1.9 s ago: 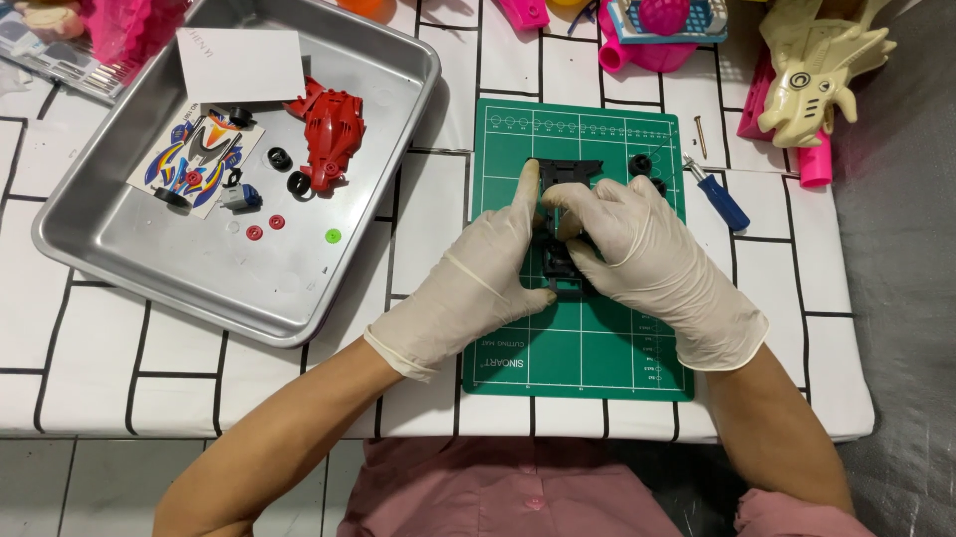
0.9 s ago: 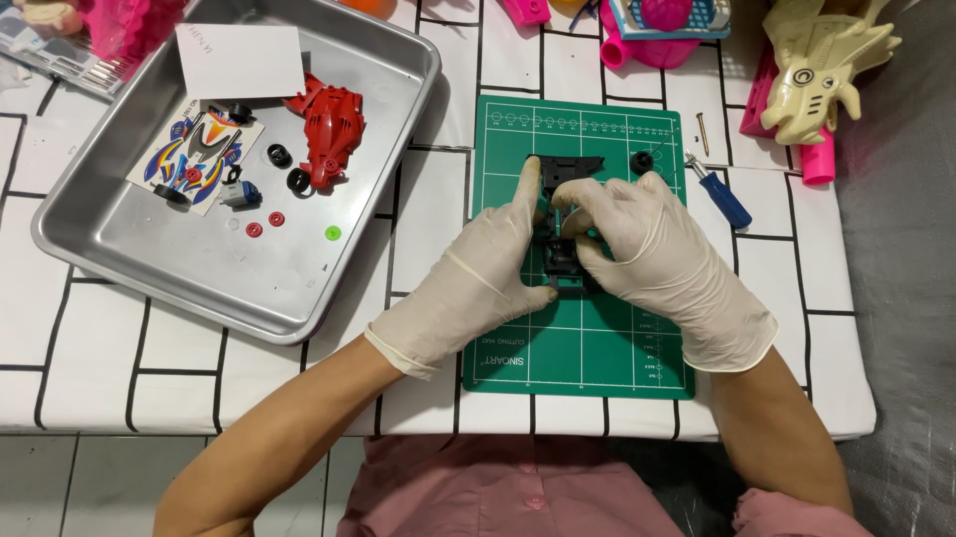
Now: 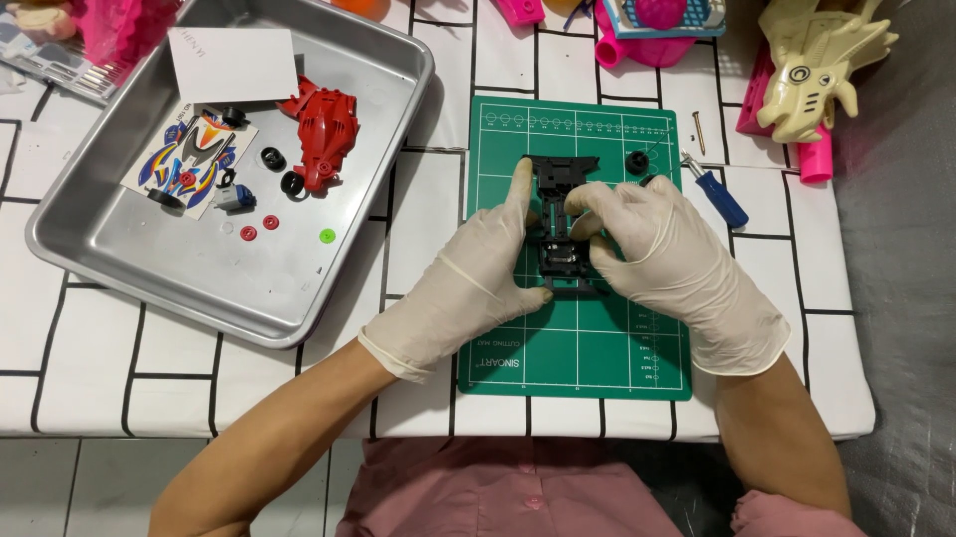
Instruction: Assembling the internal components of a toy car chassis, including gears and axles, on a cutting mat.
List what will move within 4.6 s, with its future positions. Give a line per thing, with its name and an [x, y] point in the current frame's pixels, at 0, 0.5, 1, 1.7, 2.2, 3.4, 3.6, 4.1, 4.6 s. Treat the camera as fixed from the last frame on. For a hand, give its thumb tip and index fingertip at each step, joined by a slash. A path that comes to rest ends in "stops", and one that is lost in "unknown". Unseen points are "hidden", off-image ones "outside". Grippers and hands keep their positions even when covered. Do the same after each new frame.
left hand: [548, 299]/[527, 160] [545, 296]/[525, 163] [549, 294]/[522, 158] [544, 299]/[525, 161] [541, 298]/[523, 160] [550, 302]/[522, 157] [551, 297]/[523, 155] [516, 219]/[512, 171] [248, 213]/[238, 166]
right hand: [597, 236]/[569, 213] [604, 230]/[574, 209] [612, 238]/[589, 218] [611, 228]/[571, 196] [619, 222]/[577, 189] [633, 212]/[600, 191] [628, 208]/[596, 197] [616, 205]/[585, 202] [624, 198]/[591, 202]

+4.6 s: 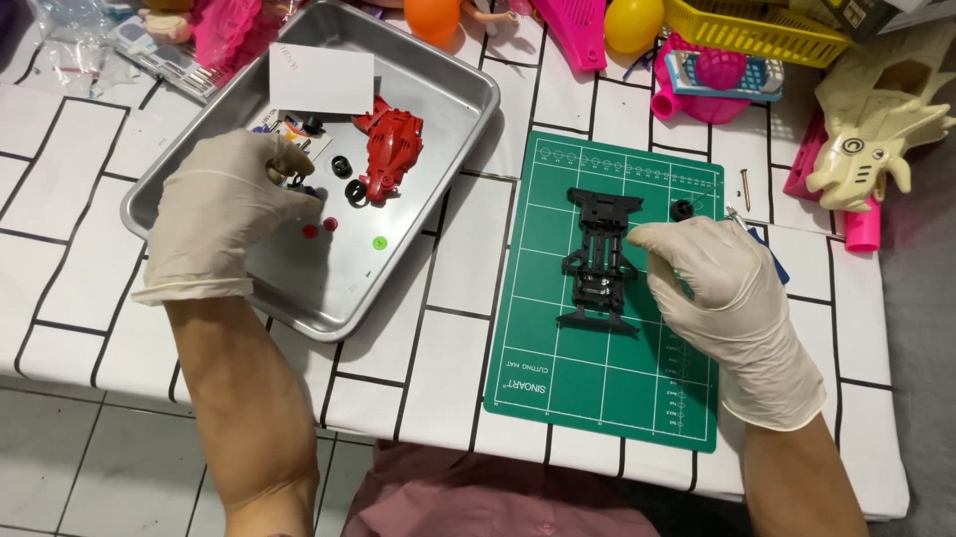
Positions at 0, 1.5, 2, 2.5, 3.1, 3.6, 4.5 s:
small silver and blue motor: [309, 194] [598, 258] [632, 257] [664, 233] [669, 228] stops
red toy car body shell: [391, 148] [391, 148] [391, 148] [389, 129] [308, 87] [326, 120] [399, 202]
white paper card: [321, 81] [321, 81] [321, 81] [321, 81] [304, 128] [325, 129] [366, 131]
left hand: [315, 213]/[311, 169] [590, 257]/[606, 241] [516, 206]/[535, 173] [376, 180]/[384, 122] [255, 70]/[254, 99] [256, 114]/[272, 94] [323, 165]/[360, 98]
right hand: [668, 242]/[636, 242] [601, 271]/[613, 251] [634, 251]/[641, 249] [663, 226]/[677, 224] [664, 225]/[685, 217] [666, 222]/[686, 215] [673, 220]/[686, 214]

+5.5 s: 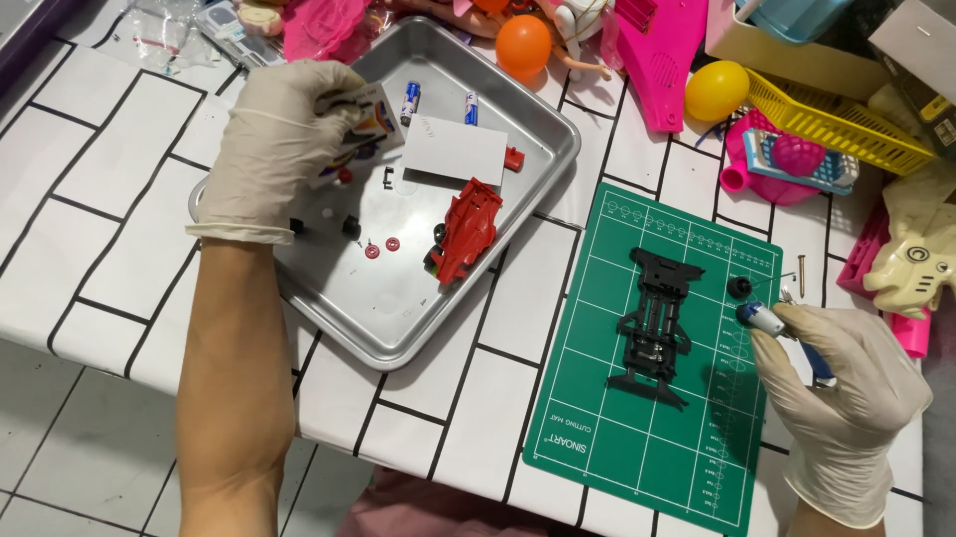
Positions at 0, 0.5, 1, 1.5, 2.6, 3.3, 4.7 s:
small silver and blue motor: [760, 318] [760, 319] [760, 323] [761, 338] [721, 341] [714, 345] [713, 350]
colorful sticker sheet: [358, 131] [344, 117] [348, 125] stops
tiny white pinion gear: [327, 212] [327, 212] hidden hidden [679, 320] [685, 339] [686, 355]
left hand: [341, 112]/[369, 90] [346, 114]/[335, 75] [314, 226]/[333, 202] [584, 256]/[602, 235] [689, 322]/[698, 305] [694, 342]/[703, 322] [692, 355]/[702, 347]
right hand: [758, 311]/[782, 308] [757, 311]/[781, 307] [758, 317]/[778, 320] [755, 330]/[768, 329] [706, 348]/[713, 322] [698, 353]/[711, 332] [703, 373]/[705, 335]

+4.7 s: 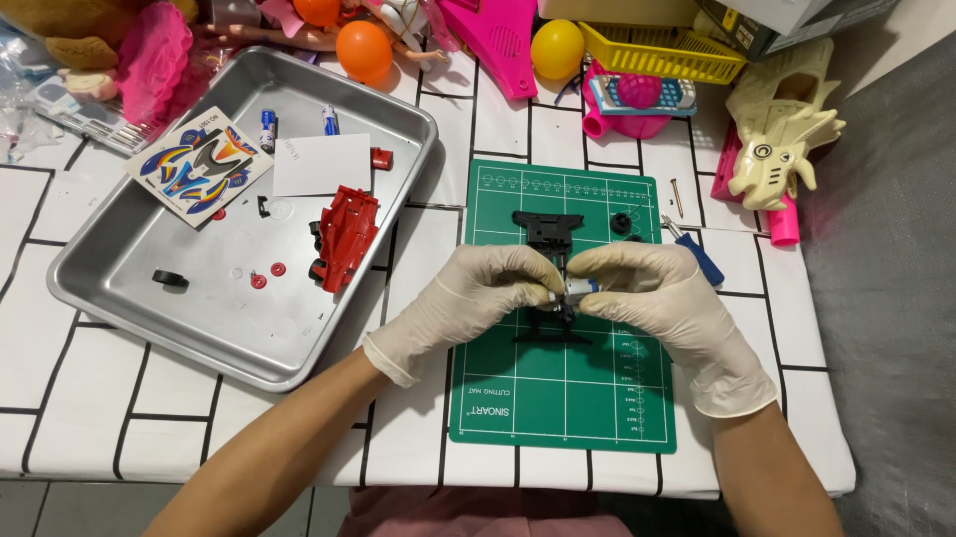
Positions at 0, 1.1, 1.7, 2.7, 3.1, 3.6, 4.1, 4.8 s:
small silver and blue motor: [580, 286] [573, 286] [569, 292] [560, 301] [559, 300] [560, 298] [559, 298] [587, 280]
tiny white pinion gear: [551, 297] [549, 296] [542, 298] [539, 303] hidden hidden hidden [575, 286]
left hand: [556, 295]/[562, 285] [554, 293]/[559, 280] [549, 299]/[549, 283] [545, 304]/[542, 293] [540, 300]/[542, 293] [536, 297]/[539, 300] [537, 298]/[536, 306] [562, 282]/[570, 254]
right hand: [575, 310]/[571, 274] [560, 302]/[554, 284] [552, 295]/[551, 279] [542, 304]/[551, 296] [542, 303]/[548, 296] [543, 305]/[544, 296] [544, 303]/[539, 296] [580, 284]/[567, 274]

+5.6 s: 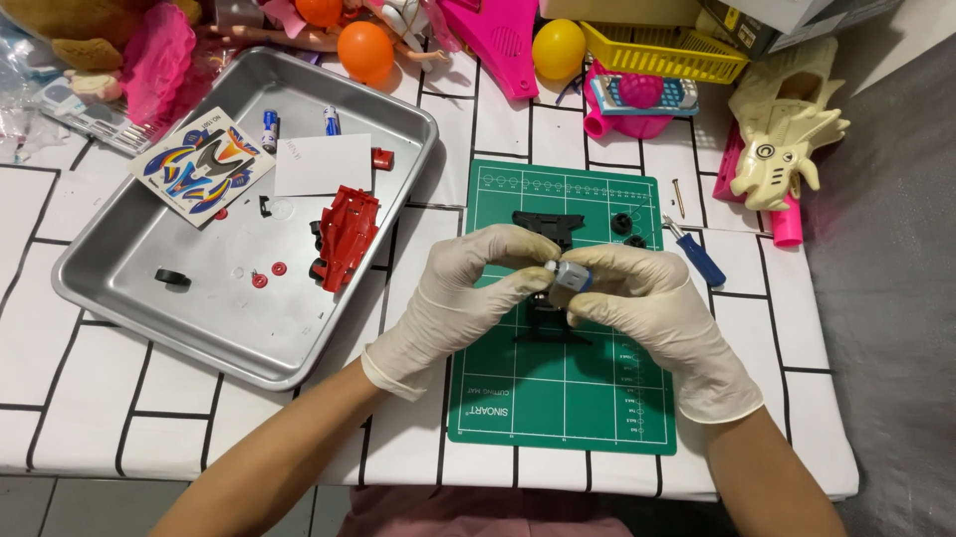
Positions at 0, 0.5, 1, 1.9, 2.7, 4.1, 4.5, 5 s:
small silver and blue motor: [571, 276] [556, 263] [552, 288] [565, 283] [546, 300] [547, 303] [547, 299] [551, 294]
tiny white pinion gear: [550, 265] [540, 242] [552, 264] hidden hidden hidden hidden hidden
left hand: [556, 273]/[556, 252] [552, 249]/[546, 234] [552, 262]/[555, 257] [547, 263]/[556, 247] [541, 283]/[541, 275] [546, 296]/[541, 286] [543, 300]/[545, 270] [545, 304]/[550, 273]
right hand: [564, 306]/[556, 265] [579, 276]/[571, 243] [565, 279]/[560, 262] [569, 294]/[569, 270] [552, 307]/[556, 293] [557, 304]/[554, 299] [559, 302]/[555, 297] [564, 300]/[561, 289]

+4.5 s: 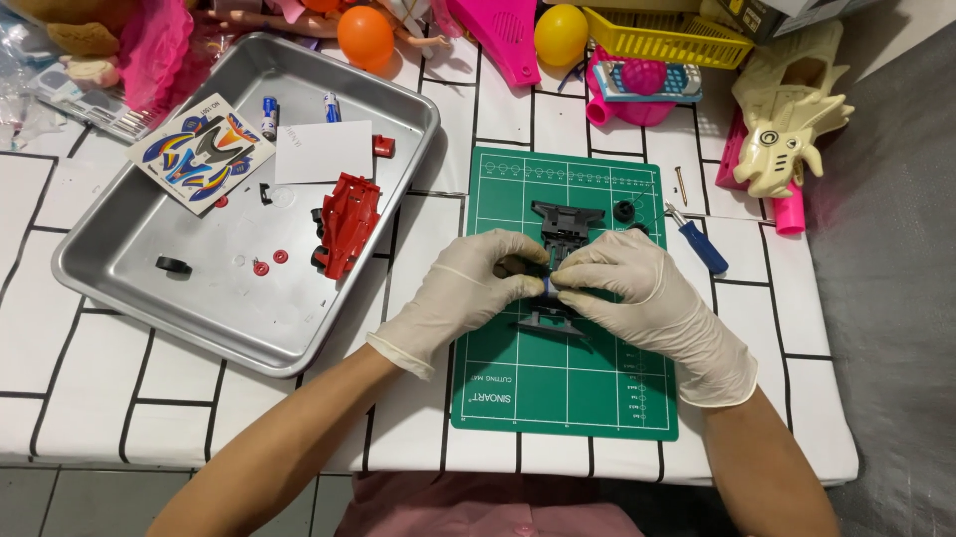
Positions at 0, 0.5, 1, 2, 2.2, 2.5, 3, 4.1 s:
small silver and blue motor: [550, 286] [553, 281] [555, 292] [553, 298] [555, 299] [555, 299] hidden [569, 295]
left hand: [545, 287]/[547, 258] [547, 291]/[553, 260] [554, 283]/[549, 271] [546, 290]/[544, 284] [546, 290]/[540, 282] [545, 289]/[540, 286] [545, 292]/[535, 290] [566, 304]/[541, 212]
right hand: [561, 289]/[558, 284] [566, 287]/[564, 276] [562, 296]/[558, 286] [556, 302]/[563, 299] [558, 303]/[565, 298] [558, 305]/[570, 298] [558, 299]/[563, 296] [597, 284]/[593, 267]

